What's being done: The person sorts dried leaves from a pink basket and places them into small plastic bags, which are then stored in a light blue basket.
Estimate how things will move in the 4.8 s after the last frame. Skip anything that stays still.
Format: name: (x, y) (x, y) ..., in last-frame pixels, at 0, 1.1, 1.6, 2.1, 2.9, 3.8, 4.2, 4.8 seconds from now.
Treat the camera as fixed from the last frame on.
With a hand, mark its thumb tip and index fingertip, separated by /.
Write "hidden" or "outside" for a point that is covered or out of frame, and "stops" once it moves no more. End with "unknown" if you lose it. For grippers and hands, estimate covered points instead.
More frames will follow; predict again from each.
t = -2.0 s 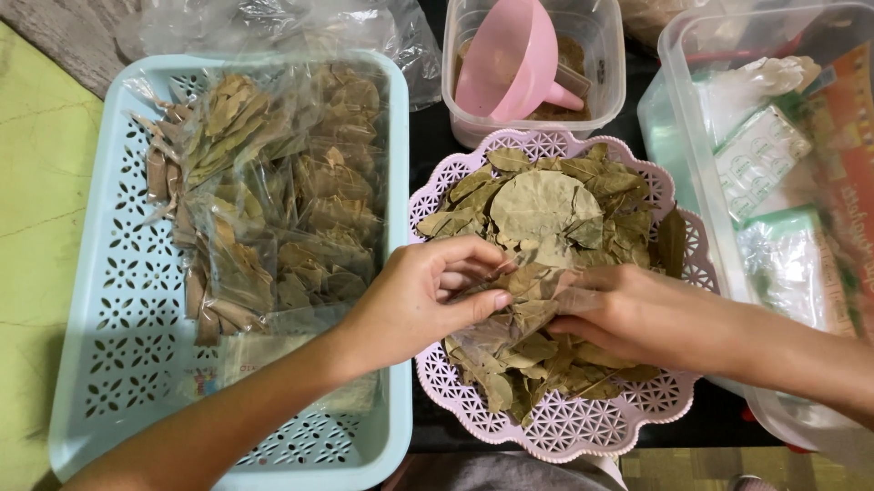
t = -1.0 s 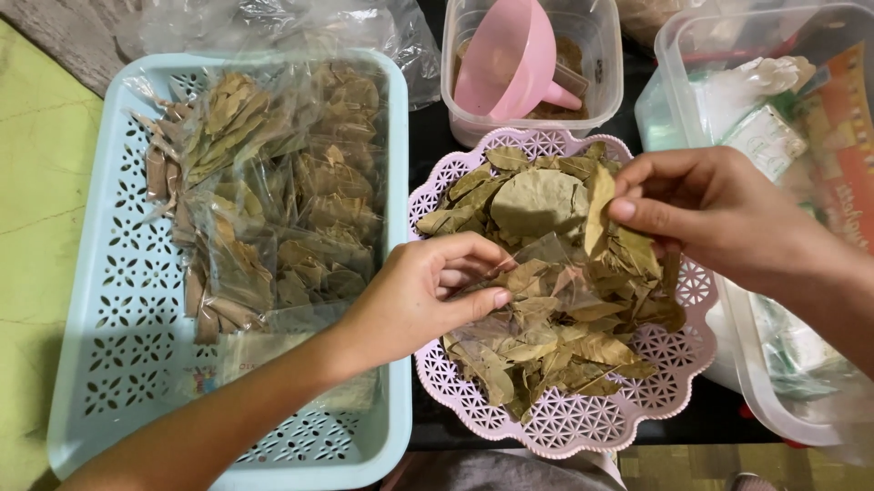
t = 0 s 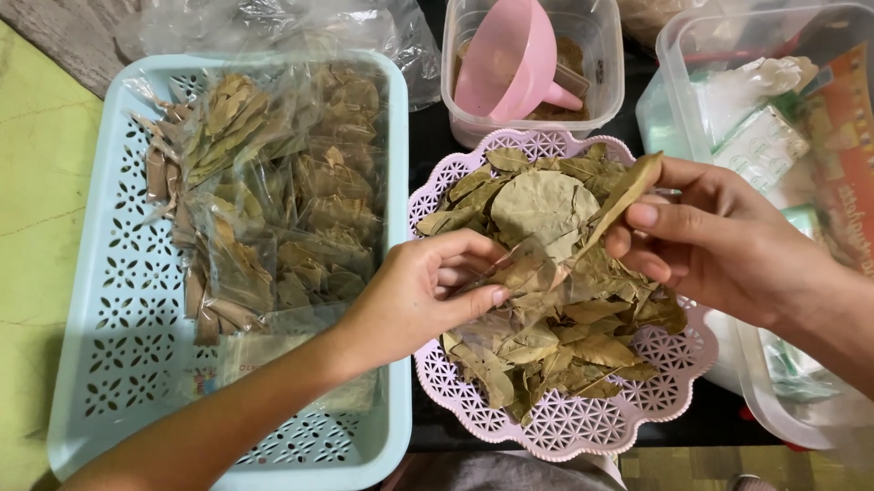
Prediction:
long yellowish dried leaf: (617, 205) (586, 240) (535, 267) (525, 275) hidden hidden hidden hidden
left hand: (502, 301)/(512, 271) (504, 298)/(509, 259) (504, 307)/(513, 271) (507, 309)/(517, 267) (499, 283)/(506, 250) (498, 284)/(508, 255) (498, 288)/(509, 256) (501, 294)/(514, 261)
right hand: (631, 219)/(623, 219) (615, 248)/(618, 210) (573, 275)/(577, 245) (571, 268)/(562, 251) (541, 334)/(538, 319) (532, 350)/(524, 328) (587, 264)/(564, 263) (603, 252)/(595, 232)

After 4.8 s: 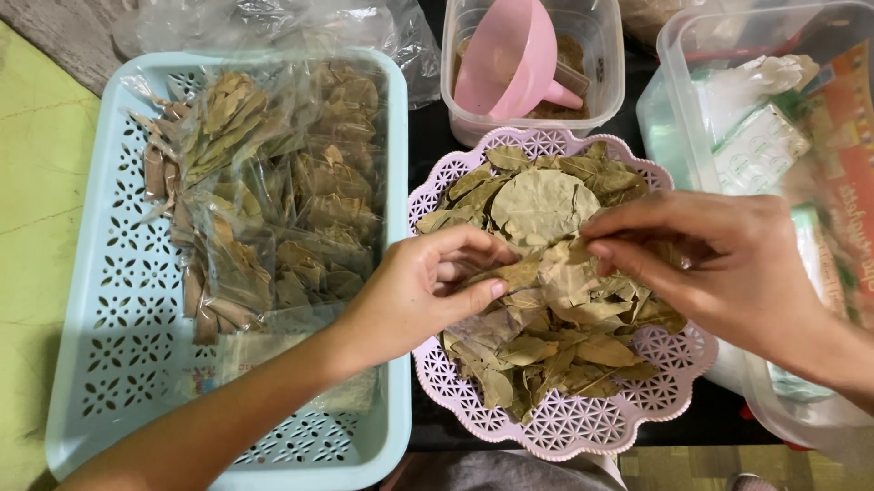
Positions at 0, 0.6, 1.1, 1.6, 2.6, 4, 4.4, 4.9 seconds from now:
pale dried leaf: (563, 265) (532, 274) (516, 290) hidden hidden hidden hidden hidden
left hand: (501, 295)/(515, 262) (508, 308)/(520, 269) (508, 321)/(524, 276) (501, 289)/(505, 253) (507, 301)/(500, 246) stops
right hand: (605, 253)/(596, 232) (567, 288)/(559, 262) (555, 310)/(550, 303) (559, 283)/(553, 269) (555, 301)/(554, 297) (586, 280)/(577, 251) (575, 299)/(563, 289) (569, 306)/(560, 287)

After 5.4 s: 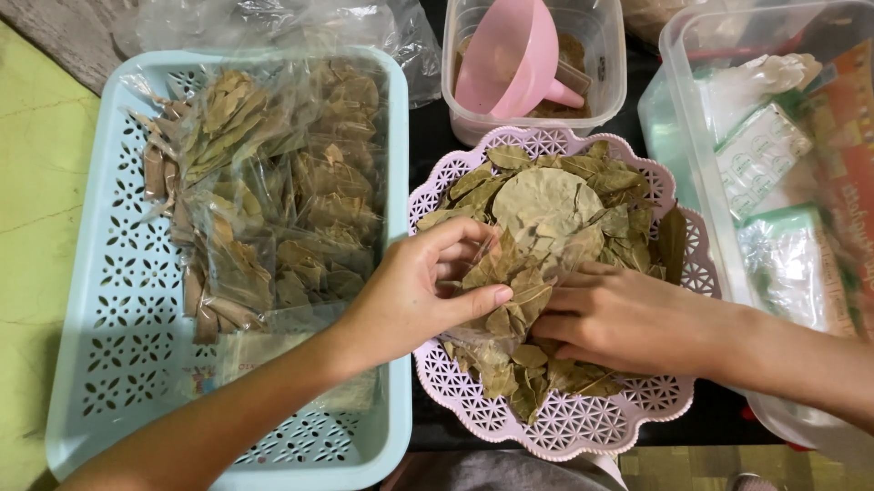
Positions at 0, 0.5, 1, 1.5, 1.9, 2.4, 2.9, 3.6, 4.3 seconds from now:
small clear bag of dried leaves: (511, 295) (511, 295) (516, 301) (511, 306) (512, 298) (519, 304) (525, 313) (237, 161) (213, 126)
small brown dried leaf: hidden hidden (621, 219) (533, 270) hidden hidden hidden hidden hidden
left hand: (507, 300)/(504, 245) (506, 301)/(505, 246) (510, 318)/(517, 272) (512, 322)/(524, 277) (512, 316)/(516, 260) (510, 294)/(513, 272) (502, 292)/(514, 271) (217, 109)/(230, 79) (184, 78)/(186, 68)
right hand: (562, 360)/(541, 335) (562, 317)/(563, 308) (636, 219)/(663, 185) (559, 278)/(552, 263) (560, 284)/(559, 268) (573, 280)/(574, 263) (598, 226)/(596, 224) (560, 276)/(553, 271) (559, 278)/(553, 274)

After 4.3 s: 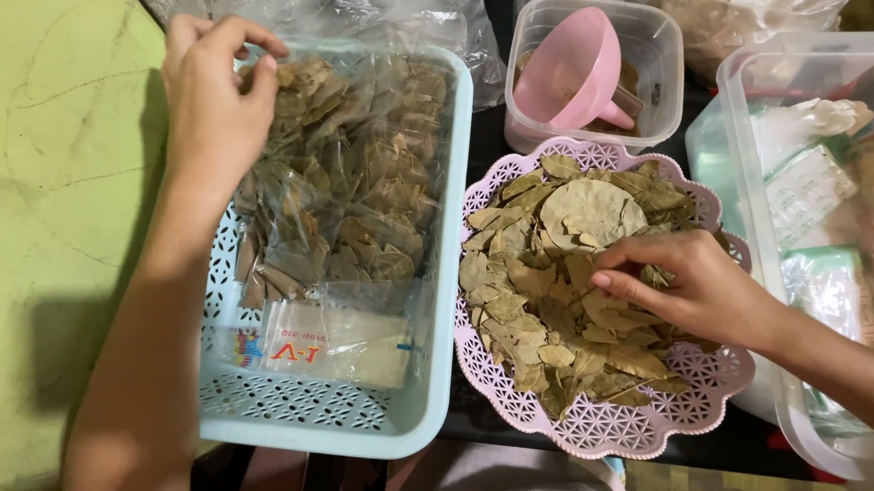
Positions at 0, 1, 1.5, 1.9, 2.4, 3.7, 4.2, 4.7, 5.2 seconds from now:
small clear bag of dried leaves: (294, 106) (298, 100) (294, 95) (292, 93) (291, 85) (282, 83) stops
small clear plastic bag: hidden hidden hidden hidden hidden hidden (544, 322) (560, 343) (540, 325)
empty clear plastic bag: hidden hidden hidden hidden hidden hidden (469, 372) (500, 385) (390, 332)
left hand: (275, 60)/(279, 51) (285, 130)/(296, 66) (290, 131)/(281, 46) (283, 139)/(256, 50) (266, 115)/(265, 26) (413, 318)/(401, 320) (519, 324)/(509, 323) (542, 351)/(546, 342) (390, 315)/(392, 311)
right hand: (600, 285)/(591, 283) (593, 299)/(588, 295) (592, 299)/(584, 296) (592, 300)/(585, 296) (591, 302)/(585, 297) (593, 306)/(585, 301) (615, 331)/(573, 282) (606, 309)/(590, 304) (591, 309)/(591, 306)

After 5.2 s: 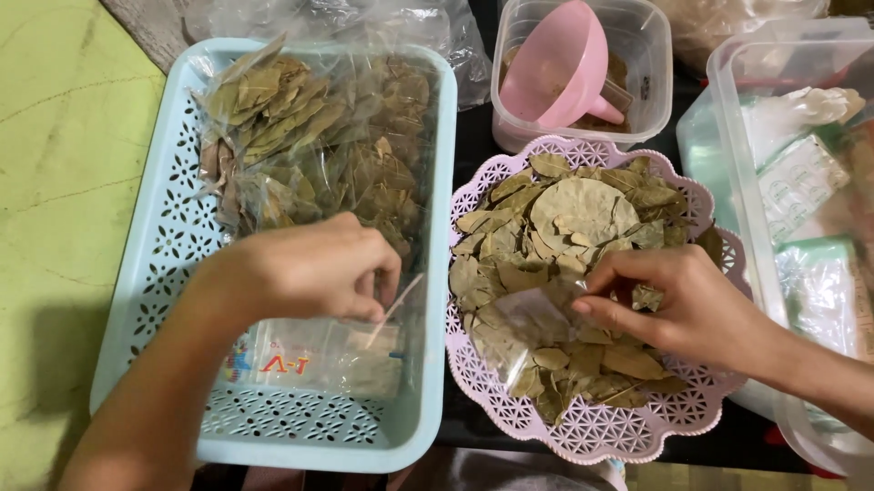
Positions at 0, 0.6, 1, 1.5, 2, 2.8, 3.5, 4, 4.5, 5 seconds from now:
small clear plastic bag: (530, 327) (547, 334) (551, 330) (546, 333) (547, 343) (549, 336) (552, 332) (550, 331) (548, 325) (544, 326)
broad tan dried leaf: hidden hidden hidden hidden hidden hidden hidden (618, 263) (637, 257) (647, 275)
left hand: (374, 324)/(377, 319) (558, 359)/(560, 309) (568, 333)/(569, 315) (552, 327)/(563, 316) (549, 337)/(563, 311) (547, 338)/(556, 315) (536, 329)/(555, 316) (544, 327)/(557, 311) (540, 319)/(556, 306) (539, 319)/(550, 309)
right hand: (580, 310)/(581, 306) (587, 323)/(575, 305) (599, 319)/(590, 271) (599, 322)/(594, 282) (592, 330)/(583, 314) (618, 291)/(600, 277) (601, 304)/(614, 281) (629, 267)/(631, 236) (654, 270)/(633, 210) (645, 303)/(635, 228)

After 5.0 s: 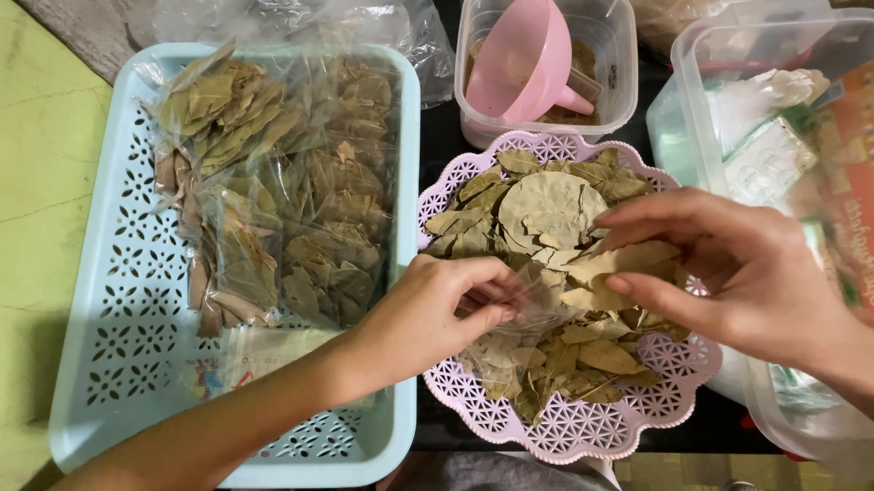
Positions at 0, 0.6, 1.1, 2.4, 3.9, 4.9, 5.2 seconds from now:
broad tan dried leaf: (617, 270) (622, 268) (612, 275) (539, 285) hidden hidden hidden
oval olive-brown dried leaf: hidden hidden hidden hidden (596, 249) (618, 265) (572, 283)
right hand: (617, 298)/(604, 222) (630, 268)/(618, 216) (634, 266)/(603, 233) (585, 308)/(556, 248) (629, 252)/(624, 188) (647, 262)/(676, 183) (610, 291)/(615, 238)

